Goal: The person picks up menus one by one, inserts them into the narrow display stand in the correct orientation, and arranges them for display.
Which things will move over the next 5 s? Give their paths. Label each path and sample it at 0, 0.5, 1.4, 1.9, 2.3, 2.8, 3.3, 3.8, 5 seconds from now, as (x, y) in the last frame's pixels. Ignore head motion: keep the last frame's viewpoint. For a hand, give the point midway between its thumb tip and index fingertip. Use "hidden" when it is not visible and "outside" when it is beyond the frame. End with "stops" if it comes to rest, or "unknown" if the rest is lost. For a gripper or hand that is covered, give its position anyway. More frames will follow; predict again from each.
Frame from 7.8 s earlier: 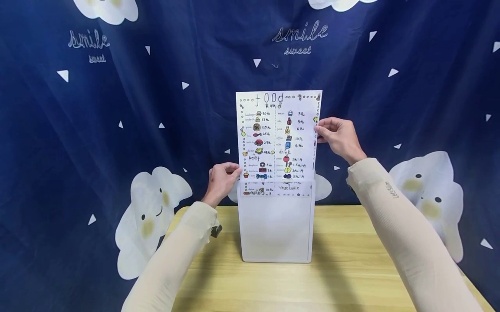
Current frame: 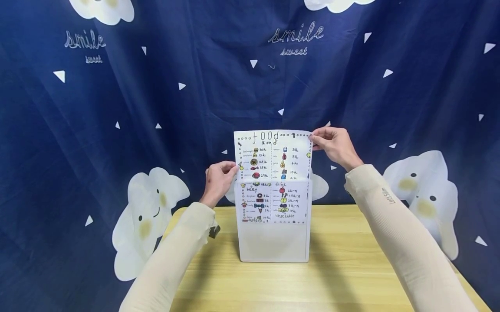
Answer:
illustrated paper food menu: (273, 179) (273, 181) (272, 185) (272, 186) (273, 188) (273, 189) (273, 189) (272, 191) (272, 196)
right hand: (310, 138) (310, 141) (309, 144) (309, 146) (309, 147) (309, 149) (308, 145) (307, 148) (306, 154)

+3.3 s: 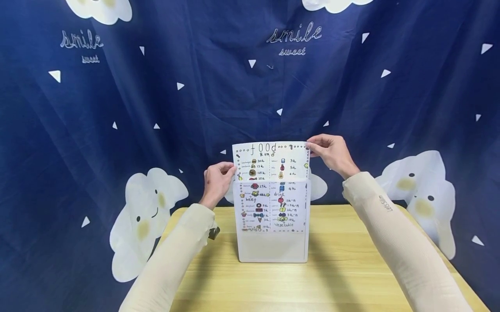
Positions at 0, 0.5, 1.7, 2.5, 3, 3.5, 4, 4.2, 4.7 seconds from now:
illustrated paper food menu: (271, 190) (271, 192) (271, 196) (271, 199) (271, 199) (271, 200) (271, 202) stops
right hand: (306, 145) (305, 148) (305, 155) (304, 157) (305, 156) (305, 157) (305, 159) (305, 160) (305, 163)

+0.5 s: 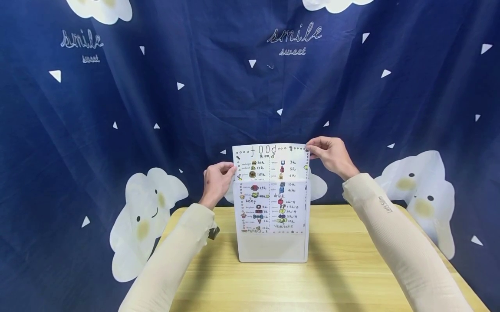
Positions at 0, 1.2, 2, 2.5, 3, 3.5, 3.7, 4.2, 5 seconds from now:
illustrated paper food menu: (271, 192) (271, 196) (271, 199) (271, 199) (272, 200) (272, 202) (271, 203) (271, 206) (272, 208)
right hand: (306, 148) (305, 155) (304, 157) (306, 155) (305, 157) (305, 159) (305, 160) (305, 163) (306, 167)

